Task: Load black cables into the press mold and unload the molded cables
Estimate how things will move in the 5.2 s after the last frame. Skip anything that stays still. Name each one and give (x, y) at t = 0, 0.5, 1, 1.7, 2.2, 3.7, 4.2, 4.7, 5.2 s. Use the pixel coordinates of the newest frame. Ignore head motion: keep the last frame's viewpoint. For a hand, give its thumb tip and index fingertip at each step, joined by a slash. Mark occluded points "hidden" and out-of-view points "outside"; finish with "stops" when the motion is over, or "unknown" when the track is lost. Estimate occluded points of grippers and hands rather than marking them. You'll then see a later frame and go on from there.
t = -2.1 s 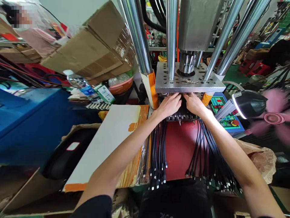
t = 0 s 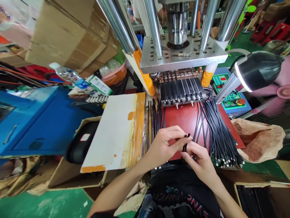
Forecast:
first pair of black cables: (186, 144) (184, 88) (187, 88) (189, 87) stops
second pair of black cables: hidden hidden hidden hidden hidden (185, 142) (182, 148) (182, 162) (191, 146)
left hand: (190, 135)/(190, 143) (179, 79)/(178, 82) (185, 107)/(188, 96) (192, 102)/(189, 91) (185, 82)/(183, 78) (189, 137)/(193, 144) (180, 146)/(184, 153) (184, 163)/(185, 171) (189, 162)/(186, 165)
right hand: (181, 152)/(183, 160) (187, 93)/(196, 101) (182, 82)/(188, 86) (193, 87)/(187, 84) (187, 75)/(185, 75) (189, 155)/(190, 161) (186, 166)/(189, 172) (181, 169)/(185, 176) (190, 147)/(187, 155)

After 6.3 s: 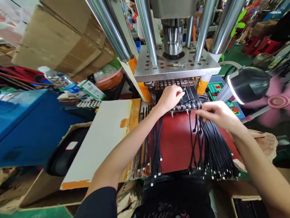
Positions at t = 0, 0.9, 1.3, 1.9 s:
left hand: (184, 92)/(182, 98) (194, 115)/(194, 102) (196, 117)/(194, 101) (187, 86)/(185, 84)
right hand: (194, 115)/(204, 122) (185, 87)/(188, 87) (201, 101)/(193, 100) (190, 82)/(187, 82)

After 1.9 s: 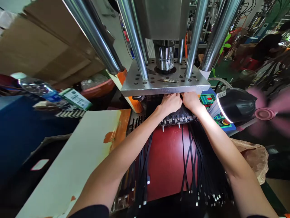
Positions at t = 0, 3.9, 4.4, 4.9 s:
right hand: (183, 95)/(180, 94) (200, 187)/(200, 177) (207, 190)/(204, 190) (241, 166)/(244, 159)

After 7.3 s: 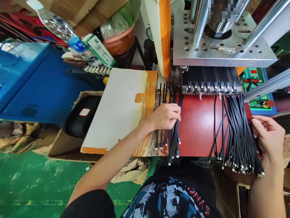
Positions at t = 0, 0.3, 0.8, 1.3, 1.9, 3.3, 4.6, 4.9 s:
bunch of molded black cables: (211, 76) (211, 76) (211, 76) (211, 76) (211, 76) (211, 76) (211, 76) (203, 74)
left hand: (174, 116)/(178, 124) (185, 127)/(173, 129) (178, 122)/(173, 128) (189, 115)/(177, 120) (194, 125)/(189, 123) (189, 118)/(182, 127) (181, 116)/(187, 118) (181, 116)/(187, 118)
right hand: (252, 121)/(253, 116) (254, 120)/(253, 117) (255, 120)/(254, 118) (256, 120)/(255, 117) (256, 119)/(255, 118) (255, 120)/(249, 119) (245, 113)/(240, 110) (217, 79)/(213, 73)

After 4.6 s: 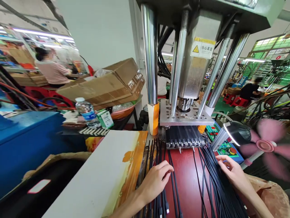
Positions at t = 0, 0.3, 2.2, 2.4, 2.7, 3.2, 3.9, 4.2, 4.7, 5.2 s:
bunch of molded black cables: (184, 134) (180, 134) outside outside (117, 186) (117, 182) (122, 170) stops
third pair of black cables: hidden hidden hidden hidden hidden hidden hidden (182, 191) outside (189, 214)
right hand: (218, 161)/(215, 159) (190, 137)/(187, 133) outside (166, 214)/(156, 212) (114, 167)/(121, 166) (183, 206)/(184, 207) outside (208, 209)/(213, 217) outside outside

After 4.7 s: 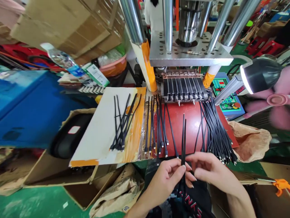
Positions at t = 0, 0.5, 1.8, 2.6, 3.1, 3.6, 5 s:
third pair of black cables: (184, 151) (180, 147) (164, 87) (167, 89) (169, 88) (168, 87) (171, 89)
left hand: (188, 166)/(193, 173) (184, 138)/(187, 144) unknown
right hand: (187, 173)/(184, 170) (182, 155)/(175, 158) (167, 87)/(176, 93) (169, 84)/(173, 87) (176, 86)/(171, 82) (176, 84)/(173, 79) (188, 210)/(191, 217)

